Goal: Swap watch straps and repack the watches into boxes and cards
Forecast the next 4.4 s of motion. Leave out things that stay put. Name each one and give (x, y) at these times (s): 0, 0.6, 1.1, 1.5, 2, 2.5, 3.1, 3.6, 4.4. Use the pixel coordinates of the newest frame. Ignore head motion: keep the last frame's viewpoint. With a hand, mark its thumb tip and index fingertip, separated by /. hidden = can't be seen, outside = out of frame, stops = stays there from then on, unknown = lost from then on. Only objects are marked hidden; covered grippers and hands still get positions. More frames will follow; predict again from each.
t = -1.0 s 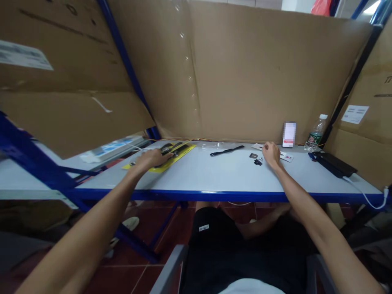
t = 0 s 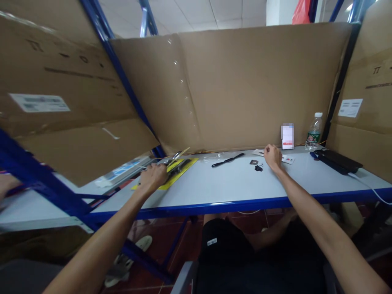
yellow backing card: (168, 164) (238, 161) (239, 161) (238, 160) (236, 159) (235, 161) (235, 160) (241, 166) (303, 173)
black watch-like piece with metal centre: (167, 163) (234, 159) (235, 160) (235, 159) (232, 158) (231, 159) (232, 158) (233, 163) (239, 178)
left hand: (168, 172)/(166, 170) (223, 165)/(229, 157) (233, 169)/(231, 161) (244, 168)/(238, 156) (243, 164)/(236, 154) (243, 166)/(235, 155) (241, 165)/(235, 154) (243, 173)/(238, 161) (246, 186)/(244, 173)
right hand: (267, 150)/(265, 152) (255, 146)/(256, 154) (255, 150)/(256, 152) (255, 146)/(256, 149) (255, 143)/(253, 147) (254, 145)/(254, 149) (253, 147)/(253, 150) (257, 155)/(259, 157) (336, 168)/(336, 172)

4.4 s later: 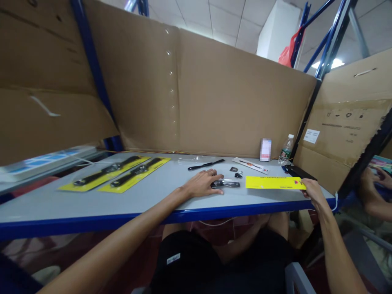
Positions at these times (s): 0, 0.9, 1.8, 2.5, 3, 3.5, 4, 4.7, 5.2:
yellow backing card: (276, 183) (259, 164) (260, 169) (266, 174) (267, 173) (270, 176) stops
clear plastic blister cover: (219, 182) (219, 180) (219, 181) (215, 167) (190, 158) (191, 154) (195, 154) stops
left hand: (224, 192)/(223, 179) (224, 191)/(222, 178) (224, 190)/(222, 177) (219, 178)/(217, 164) (202, 161)/(204, 155) (196, 161)/(199, 154) (211, 165)/(214, 163) (201, 187)/(201, 185) (207, 186)/(204, 188)
right hand: (300, 180)/(300, 184) (275, 170)/(271, 169) (266, 175)/(266, 167) (274, 180)/(276, 177) (273, 181)/(275, 180) (273, 181)/(275, 179) (277, 175)/(274, 175) (220, 179)/(223, 185) (213, 182)/(217, 187)

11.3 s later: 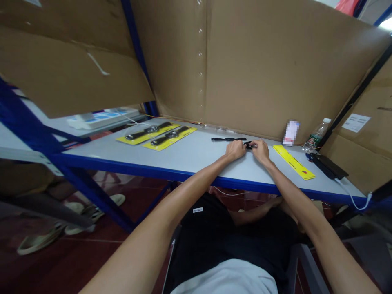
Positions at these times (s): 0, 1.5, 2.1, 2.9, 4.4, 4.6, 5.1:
black watch-like piece with metal centre: (248, 145) (247, 146) (247, 146) (248, 145) (231, 139) stops
left hand: (246, 145)/(243, 150) (246, 146)/(242, 150) (245, 146)/(241, 151) (243, 144)/(241, 150) (226, 137)/(222, 138) (226, 136)/(222, 138) (229, 134)/(234, 127)
right hand: (253, 146)/(250, 146) (254, 145)/(252, 146) (252, 147)/(250, 145) (253, 152)/(250, 150) (263, 147)/(261, 143) (259, 147)/(258, 148) (254, 145)/(256, 142)

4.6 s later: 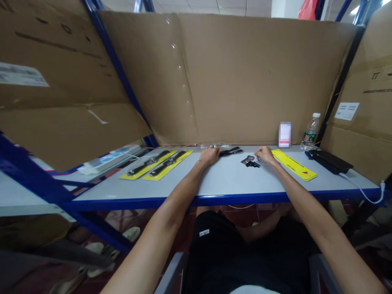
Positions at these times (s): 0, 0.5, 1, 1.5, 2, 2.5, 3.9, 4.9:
yellow backing card: (168, 165) (168, 165) (168, 165) (170, 163) (169, 162) (182, 151) (231, 156) (236, 163)
black watch-like piece with metal centre: (168, 163) (168, 163) (168, 163) (170, 160) (169, 159) (182, 149) (229, 154) (230, 160)
left hand: (221, 151)/(219, 153) (223, 148)/(227, 141) (190, 155)/(183, 150) (182, 160)/(166, 158) (180, 160)/(168, 157) (188, 154)/(179, 151) (240, 163)/(235, 151) (240, 168)/(238, 156)
right hand: (255, 154)/(255, 156) (249, 154)/(252, 151) (248, 159)/(251, 158) (251, 158)/(254, 157) (250, 158)/(253, 157) (250, 159)/(253, 157) (258, 148)/(257, 148) (262, 155)/(268, 151)

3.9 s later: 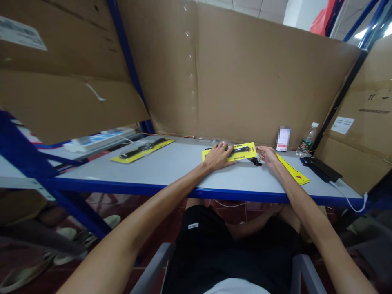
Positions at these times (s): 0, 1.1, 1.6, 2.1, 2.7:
yellow backing card: (231, 153) (235, 160) (243, 173) (249, 173) (259, 173)
black watch-like piece with metal centre: (229, 150) (230, 156) (232, 168) stops
left hand: (237, 161)/(234, 148) (238, 166)/(236, 154) (239, 180)/(239, 167) (235, 180)/(235, 166) (234, 180)/(236, 166)
right hand: (257, 148)/(256, 149) (260, 156)/(266, 153) (268, 172)/(274, 169) (271, 173)/(273, 167) (287, 173)/(294, 167)

